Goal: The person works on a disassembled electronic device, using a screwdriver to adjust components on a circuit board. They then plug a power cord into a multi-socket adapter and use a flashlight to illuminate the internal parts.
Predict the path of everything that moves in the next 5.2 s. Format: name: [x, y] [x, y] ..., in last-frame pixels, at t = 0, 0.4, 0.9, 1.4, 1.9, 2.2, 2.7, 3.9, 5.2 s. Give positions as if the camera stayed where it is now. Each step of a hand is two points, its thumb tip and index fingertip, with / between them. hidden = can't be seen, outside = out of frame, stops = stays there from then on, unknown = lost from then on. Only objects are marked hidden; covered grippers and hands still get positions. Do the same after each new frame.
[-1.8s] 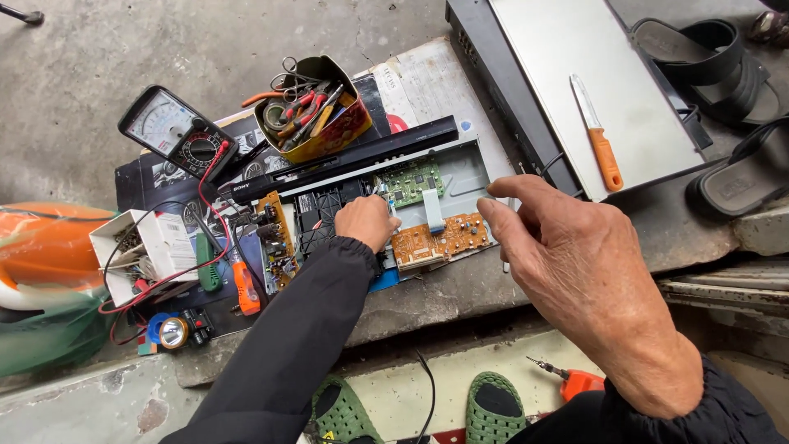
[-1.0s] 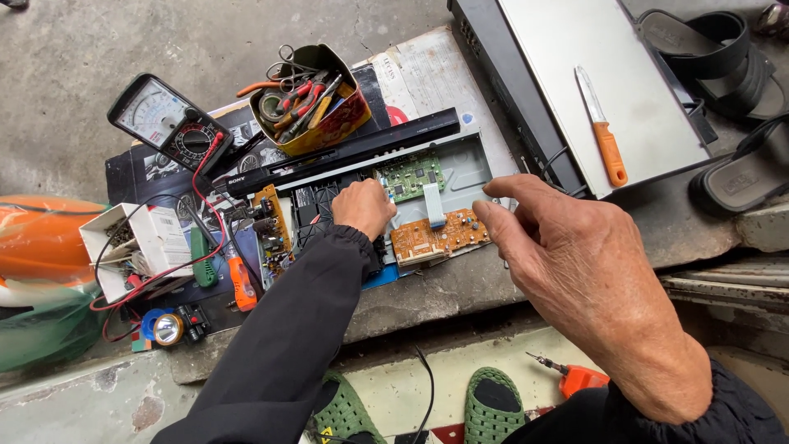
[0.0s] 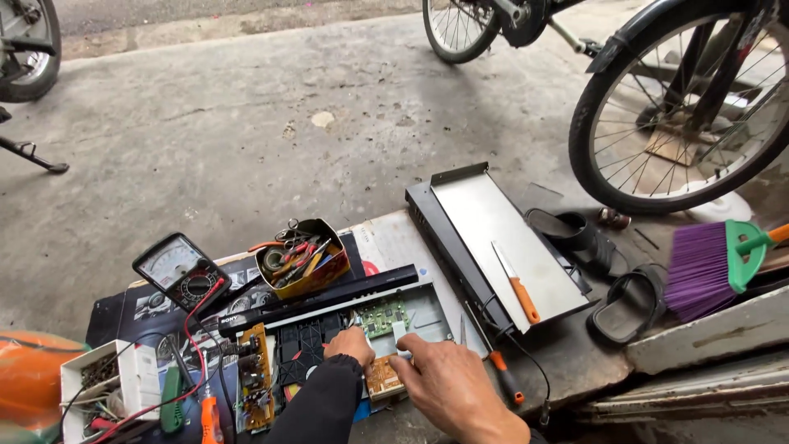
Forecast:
left hand: [363, 365]/[362, 355] [355, 350]/[352, 348] [360, 349]/[355, 347] [359, 348]/[354, 348] [367, 350]/[357, 348] [360, 359]/[358, 355] [356, 363]/[356, 357] [354, 351]/[350, 353] [357, 356]/[351, 357]
right hand: [392, 359]/[403, 354] [380, 362]/[390, 356] [379, 356]/[389, 346] [380, 352]/[388, 348] [375, 352]/[383, 344] [374, 354]/[384, 351] [373, 354]/[383, 355] [380, 348]/[382, 339] [411, 327]/[411, 328]

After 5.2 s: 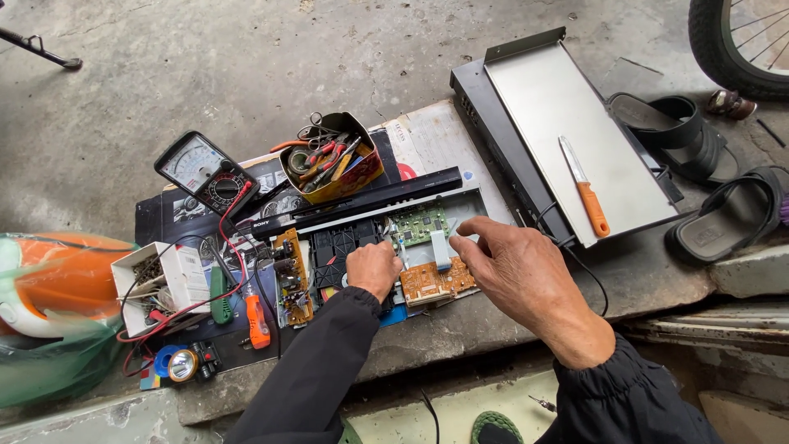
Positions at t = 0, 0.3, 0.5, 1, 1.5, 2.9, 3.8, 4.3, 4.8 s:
left hand: [394, 262]/[387, 262] [393, 258]/[388, 262] [392, 255]/[389, 260] [447, 261]/[430, 236] [440, 254]/[434, 255] [440, 260]/[439, 255] stops
right hand: [456, 239]/[454, 239] [455, 237]/[452, 238] [455, 240]/[450, 239] [466, 235]/[461, 235] [469, 231]/[463, 233] [486, 235]/[481, 239] stops

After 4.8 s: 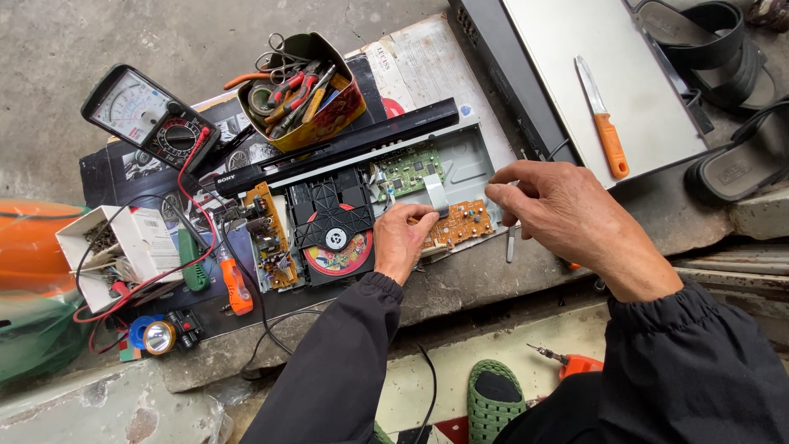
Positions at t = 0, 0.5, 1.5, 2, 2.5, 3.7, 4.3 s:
black headlamp flashlight with gold rim: [169, 334] [169, 334] [169, 334] [169, 334] [169, 334] [169, 334] [180, 317]
left hand: [433, 217]/[433, 212] [434, 218]/[432, 212] [433, 220]/[433, 213] [430, 223]/[433, 218] [430, 223]/[432, 222] [198, 289]/[162, 298] [194, 314]/[160, 323]
right hand: [494, 195]/[484, 191] [496, 193]/[487, 188] [494, 193]/[484, 189] [494, 195]/[484, 194] [492, 195]/[484, 196] [495, 198]/[485, 136] [443, 311]/[452, 238]

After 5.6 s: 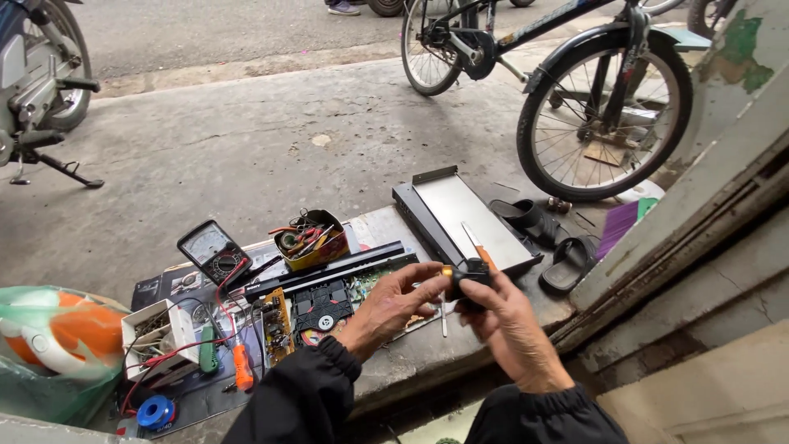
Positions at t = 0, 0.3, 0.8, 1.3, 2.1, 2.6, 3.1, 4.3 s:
black headlamp flashlight with gold rim: [466, 279] [551, 313] [488, 359] [516, 366] [504, 369] [505, 369] [497, 369] [490, 363]
left hand: [446, 279]/[452, 271] [386, 244]/[399, 256] [387, 273]/[382, 280] [398, 280]/[397, 280] [415, 273]/[408, 289] [412, 286]/[413, 289] [410, 291]/[410, 294] [399, 288]/[398, 289]
right hand: [466, 284]/[466, 266] [552, 312]/[564, 290] [490, 357]/[501, 333] [513, 366]/[534, 352] [503, 370]/[520, 352] [502, 368]/[521, 351] [494, 369]/[513, 350] [475, 368]/[501, 340]

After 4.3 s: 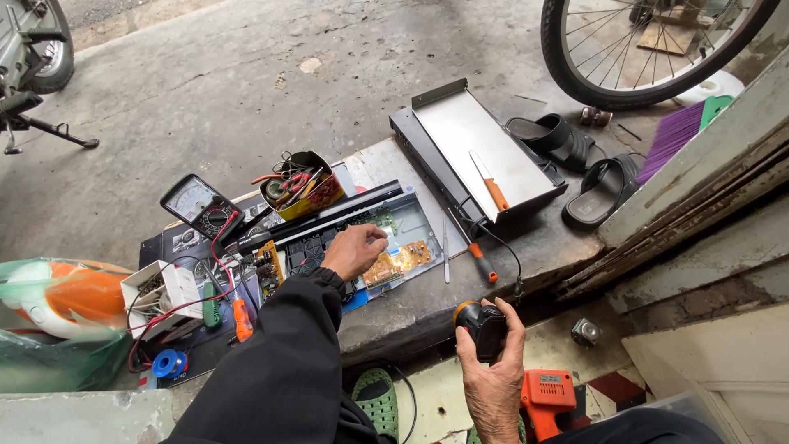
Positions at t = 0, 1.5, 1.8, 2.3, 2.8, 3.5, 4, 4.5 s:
black headlamp flashlight with gold rim: [481, 327] [434, 269] [430, 255] [414, 219] [408, 230] [406, 240] [410, 240] [423, 252]
left hand: [386, 240]/[386, 240] [392, 256]/[390, 260] [383, 247]/[384, 249] [378, 244]/[380, 254] [380, 246]/[382, 253] stops
right hand: [461, 334]/[495, 301] [418, 275]/[446, 252] [416, 262]/[443, 238] [403, 219]/[417, 198] [398, 236]/[409, 209] [398, 246]/[407, 222] [401, 245]/[414, 221] [415, 253]/[433, 232]

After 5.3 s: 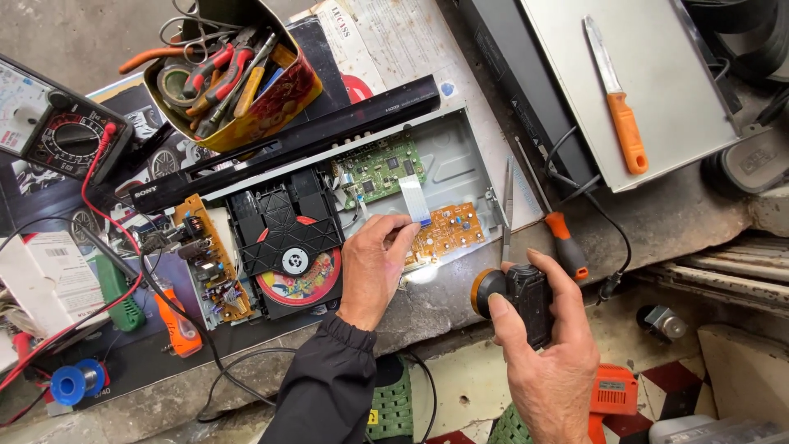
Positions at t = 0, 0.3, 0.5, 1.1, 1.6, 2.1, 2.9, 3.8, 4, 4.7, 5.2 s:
black headlamp flashlight with gold rim: [513, 301] [513, 303] [512, 303] [506, 295] [474, 289] [463, 293] [475, 293] [512, 287] [512, 287] [510, 288] [518, 292]
right hand: [497, 302]/[531, 257] [497, 304]/[530, 259] [496, 306]/[531, 259] [492, 297]/[526, 257] [453, 299]/[489, 250] [441, 304]/[479, 255] [454, 304]/[493, 256] [487, 295]/[533, 250] [487, 295]/[533, 250] [488, 297]/[530, 251] [495, 299]/[535, 255]

